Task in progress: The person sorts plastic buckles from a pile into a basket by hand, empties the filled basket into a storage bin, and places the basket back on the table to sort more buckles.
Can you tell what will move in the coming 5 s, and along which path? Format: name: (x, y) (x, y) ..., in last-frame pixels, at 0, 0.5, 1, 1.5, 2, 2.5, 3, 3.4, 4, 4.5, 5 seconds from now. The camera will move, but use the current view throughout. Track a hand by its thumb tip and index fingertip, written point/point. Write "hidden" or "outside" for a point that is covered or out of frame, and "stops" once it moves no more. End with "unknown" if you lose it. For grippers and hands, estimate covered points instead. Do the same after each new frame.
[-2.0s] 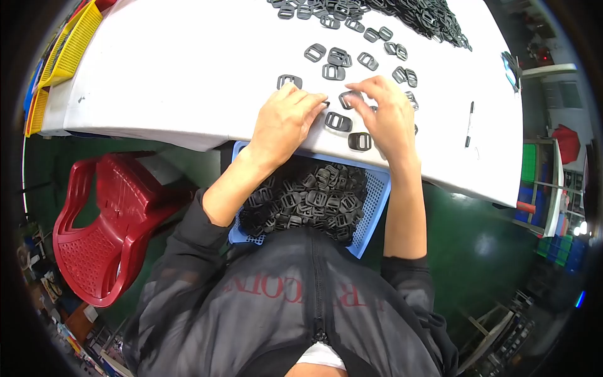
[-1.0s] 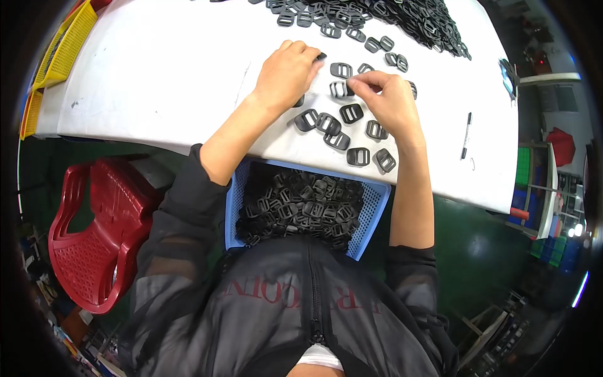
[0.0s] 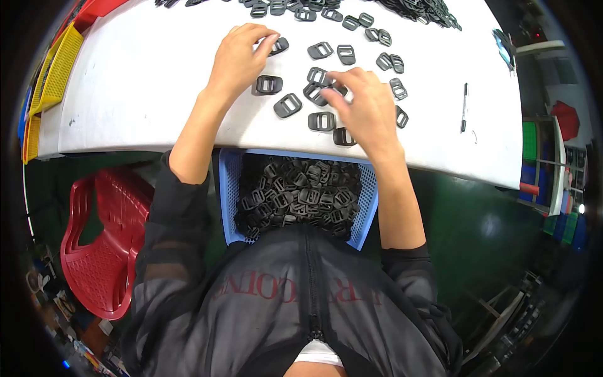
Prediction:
black plastic buckle: hidden hidden hidden hidden hidden (293, 112) (293, 112) (293, 112) (301, 100) (302, 118) (302, 118)
black plastic buckle: hidden hidden hidden hidden hidden hidden hidden (282, 83) (278, 76) (271, 89) (271, 89)
black plastic buckle: hidden hidden hidden hidden hidden hidden hidden hidden (284, 41) (293, 46) (254, 79)
left hand: (273, 39)/(275, 35) (346, 71)/(349, 50) (278, 41)/(282, 41) (317, 14)/(317, 5) (437, 109)/(468, 96) (517, 267)/(532, 263) (508, 272)/(526, 272) (253, 111)/(267, 95) (267, 98)/(276, 85) (286, 48)/(291, 41) (249, 87)/(251, 75)
right hand: (325, 93)/(331, 79) (342, 90)/(368, 67) (399, 104)/(410, 83) (324, 12)/(330, 0) (410, 80)/(389, 53) (341, 156)/(323, 133) (407, 152)/(402, 127) (323, 80)/(316, 61) (305, 115)/(305, 107) (313, 89)/(294, 79) (308, 93)/(305, 84)

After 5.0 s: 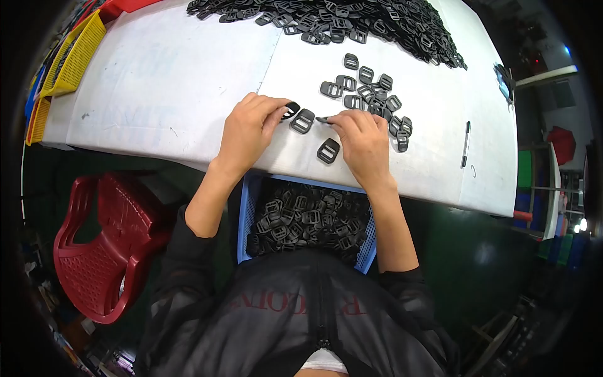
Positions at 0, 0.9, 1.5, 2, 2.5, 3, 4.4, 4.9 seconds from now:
black plastic buckle: (324, 120) (335, 118) (342, 119) (343, 129) stops
black plastic buckle: (289, 110) (280, 106) (280, 106) (284, 109) hidden hidden hidden (276, 124)
left hand: (283, 117)/(286, 106) (309, 134)/(311, 117) (310, 141)/(315, 122) (289, 120)/(290, 104) (322, 108)/(322, 94) (341, 87)/(344, 78) (336, 66)/(340, 57) (371, 75)/(364, 80)
right hand: (337, 129)/(334, 120) (332, 129)/(340, 116) (345, 127)/(350, 114) (325, 160)/(329, 149) (355, 105)/(355, 99) (344, 61)/(352, 54) (358, 72)/(359, 66) (371, 85)/(361, 93)

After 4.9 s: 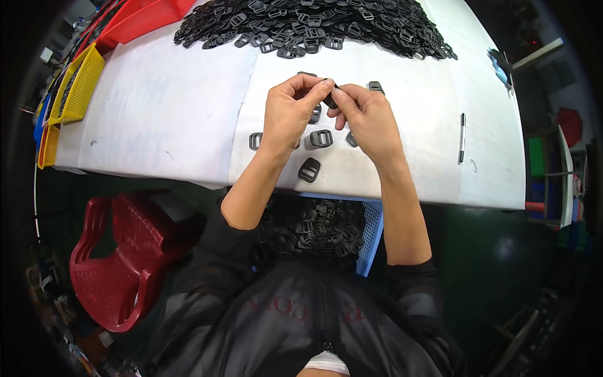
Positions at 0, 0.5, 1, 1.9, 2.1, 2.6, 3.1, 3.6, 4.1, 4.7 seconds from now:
black plastic buckle: hidden hidden hidden hidden hidden (355, 136) (355, 136) (355, 136) (362, 137) (332, 163)
left hand: (331, 82)/(328, 87) (328, 102)/(330, 97) (342, 103)/(339, 94) (344, 106)/(348, 90) (346, 119)/(352, 102) (339, 102)/(350, 95) (369, 117)/(353, 107) (357, 105)/(358, 97) (361, 145)/(357, 136) (303, 184)/(301, 162)
right hand: (333, 92)/(328, 101) (368, 73)/(371, 70) (353, 98)/(361, 93) (371, 125)/(373, 116) (365, 141)/(368, 127) (401, 114)/(408, 110) (384, 130)/(394, 116) (380, 141)/(386, 127) (412, 144)/(410, 130) (339, 159)/(338, 145)

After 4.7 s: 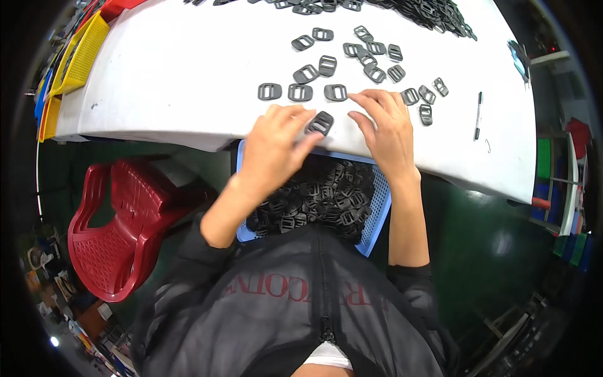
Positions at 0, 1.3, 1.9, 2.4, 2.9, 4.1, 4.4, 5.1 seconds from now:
black plastic buckle: (320, 123) (312, 107) stops
black plastic buckle: (269, 91) (269, 91) (260, 81) (271, 112) hidden hidden hidden hidden
left hand: (314, 137)/(314, 112) (296, 104)/(300, 89) (262, 88)/(261, 72) (266, 121)/(272, 102) (283, 80)/(306, 67) (323, 37)/(325, 28) (330, 49)/(328, 44) (368, 36)/(370, 29)
right hand: (355, 113)/(354, 98) (330, 72)/(327, 59) (305, 75)/(305, 65) (378, 115)/(377, 100) (366, 89)/(359, 78) (364, 64)/(369, 55) (379, 65)/(381, 59) (389, 56)/(398, 55)

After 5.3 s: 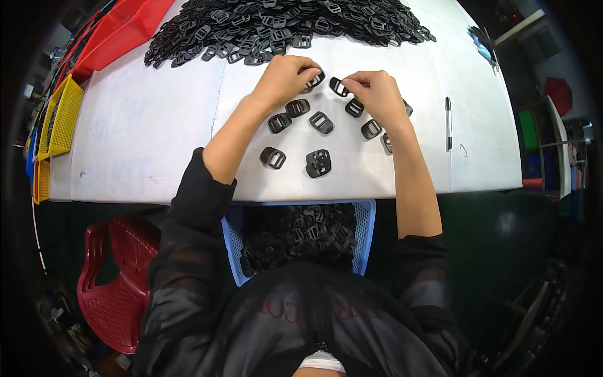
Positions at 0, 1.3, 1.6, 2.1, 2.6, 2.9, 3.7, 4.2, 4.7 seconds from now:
blue plastic basket: (300, 241) (300, 241) (300, 241) (300, 241) (300, 241) (300, 241) (291, 246) (182, 237) (175, 122)
left hand: (315, 74)/(316, 71) (300, 164)/(318, 158) (373, 133)/(379, 120) (321, 110)/(327, 106) (257, 122)/(268, 106) (181, 224)/(177, 200) (230, 274)/(228, 240) (91, 280)/(102, 240) (78, 157)/(105, 125)
right hand: (347, 86)/(350, 85) (357, 180)/(347, 169) (394, 147)/(400, 142) (391, 121)/(391, 114) (315, 191)/(306, 170) (387, 233)/(395, 213) (352, 265)/(348, 235) (299, 233)/(264, 163) (260, 50)/(252, 24)

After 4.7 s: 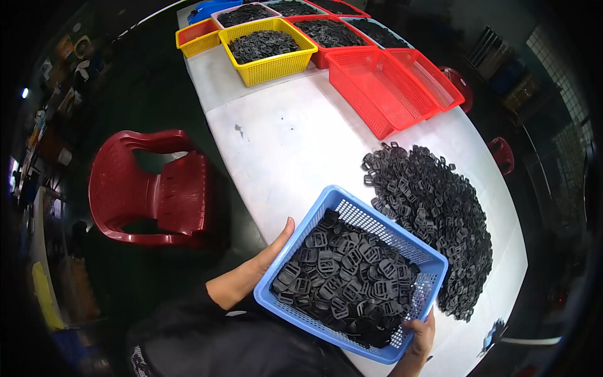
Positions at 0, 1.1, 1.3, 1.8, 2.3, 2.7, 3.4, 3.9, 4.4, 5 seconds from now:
blue plastic basket: (351, 275) (262, 32) (264, 30) (262, 14) (266, 12) (262, 8) (260, 1) outside outside outside
left hand: (298, 219)/(330, 228) (242, 11)/(258, 19) (248, 14)/(263, 23) (251, 20)/(260, 22) (250, 26)/(254, 26) (243, 27)/(246, 26) (245, 30)/(246, 28) stops
right hand: (407, 325)/(420, 290) outside/(285, 5) outside outside outside outside outside outside outside outside

